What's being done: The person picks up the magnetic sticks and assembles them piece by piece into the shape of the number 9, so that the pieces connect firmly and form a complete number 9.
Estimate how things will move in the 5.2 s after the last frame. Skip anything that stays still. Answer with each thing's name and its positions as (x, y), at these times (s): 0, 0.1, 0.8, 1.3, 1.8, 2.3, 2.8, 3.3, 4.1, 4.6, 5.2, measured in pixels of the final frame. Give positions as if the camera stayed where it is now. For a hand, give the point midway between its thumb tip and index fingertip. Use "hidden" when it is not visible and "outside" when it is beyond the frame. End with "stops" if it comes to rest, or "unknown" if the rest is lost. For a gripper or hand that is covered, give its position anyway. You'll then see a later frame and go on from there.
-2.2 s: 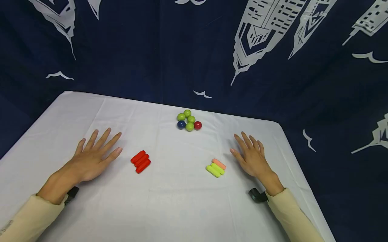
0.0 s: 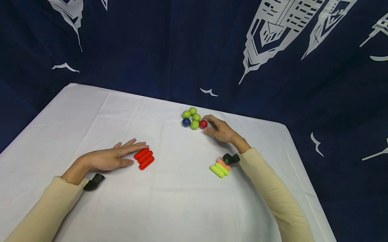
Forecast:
red magnetic ball: (203, 124) (204, 126) (210, 131) (208, 142) (204, 149) stops
red magnetic stick: (141, 153) (141, 153) (140, 152) (141, 150) (142, 150) (141, 146) (162, 143) (181, 146) (191, 149) stops
left hand: (144, 155) (145, 154) (143, 153) (144, 151) (142, 153) (141, 149) (161, 145) (180, 148) (189, 149) (190, 140) (191, 121)
right hand: (207, 125) (207, 126) (211, 130) (210, 143) (206, 151) (205, 150) (205, 151) (203, 151) stops

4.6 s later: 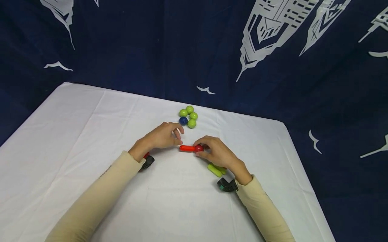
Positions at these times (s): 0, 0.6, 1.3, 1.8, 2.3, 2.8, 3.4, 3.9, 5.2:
blue magnetic ball: (183, 121) (183, 121) (184, 121) (180, 127) (176, 136) (176, 142) stops
left hand: (186, 139) (188, 120) (190, 121) (185, 127) (181, 137) (180, 144) (181, 146) (172, 144) (148, 153)

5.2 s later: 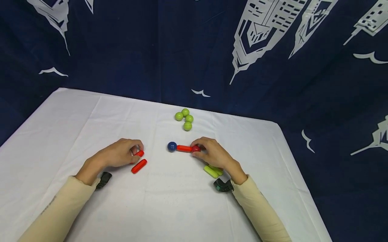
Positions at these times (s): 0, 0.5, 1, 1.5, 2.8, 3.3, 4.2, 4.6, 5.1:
red magnetic stick: (138, 155) (153, 150) (165, 159) (169, 156) stops
green magnetic ball: (188, 126) (188, 126) (188, 126) (188, 126) (187, 126) (189, 130) (189, 130) (190, 131) (185, 149)
left hand: (144, 156) (158, 151) (173, 149) stops
right hand: (196, 151) (196, 151) (195, 149) (194, 148) (190, 128) (192, 132) (191, 130) (191, 132) (188, 149)

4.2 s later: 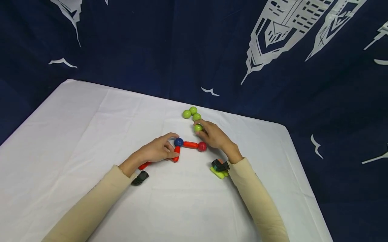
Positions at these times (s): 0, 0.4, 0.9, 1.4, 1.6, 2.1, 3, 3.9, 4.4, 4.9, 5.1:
green magnetic ball: (198, 128) (199, 130) (194, 148) (187, 164) (184, 166) (181, 166) (178, 166) stops
pink magnetic stick: hidden hidden hidden hidden hidden (224, 164) hidden (224, 165) (222, 156) (219, 153) (215, 153)
left hand: (183, 146) (183, 146) (183, 146) (183, 146) (182, 146) (183, 146) (188, 154) (186, 157) stops
right hand: (199, 129) (200, 131) (197, 149) (191, 166) (188, 168) (185, 168) (200, 161) (225, 164) (224, 156) (219, 154) (215, 155)

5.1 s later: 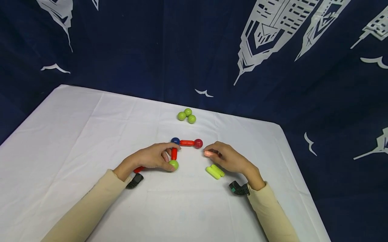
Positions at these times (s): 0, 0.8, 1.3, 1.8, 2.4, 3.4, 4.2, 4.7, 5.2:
pink magnetic stick: (210, 154) (193, 162) (187, 165) stops
green magnetic ball: (192, 119) (192, 119) (192, 119) (192, 119) (192, 119) (191, 120) (197, 123) (205, 133) (209, 143)
left hand: (182, 160) (181, 164) (181, 164) (181, 168) stops
right hand: (210, 155) (194, 163) (190, 167) (189, 167) (200, 149) (198, 119) (199, 124) (207, 133) (211, 145)

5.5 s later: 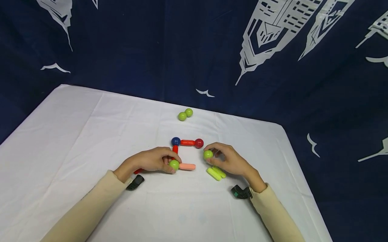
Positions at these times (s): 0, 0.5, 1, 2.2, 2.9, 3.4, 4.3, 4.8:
green magnetic ball: (208, 155) (203, 165) (201, 166) stops
yellow-green magnetic stick: (219, 172) (219, 172) (219, 172) (219, 172) (219, 166) (216, 160) (203, 154) (201, 154)
right hand: (210, 156) (205, 167) (203, 168) (217, 166) (222, 165) (219, 160) (207, 151) (206, 147)

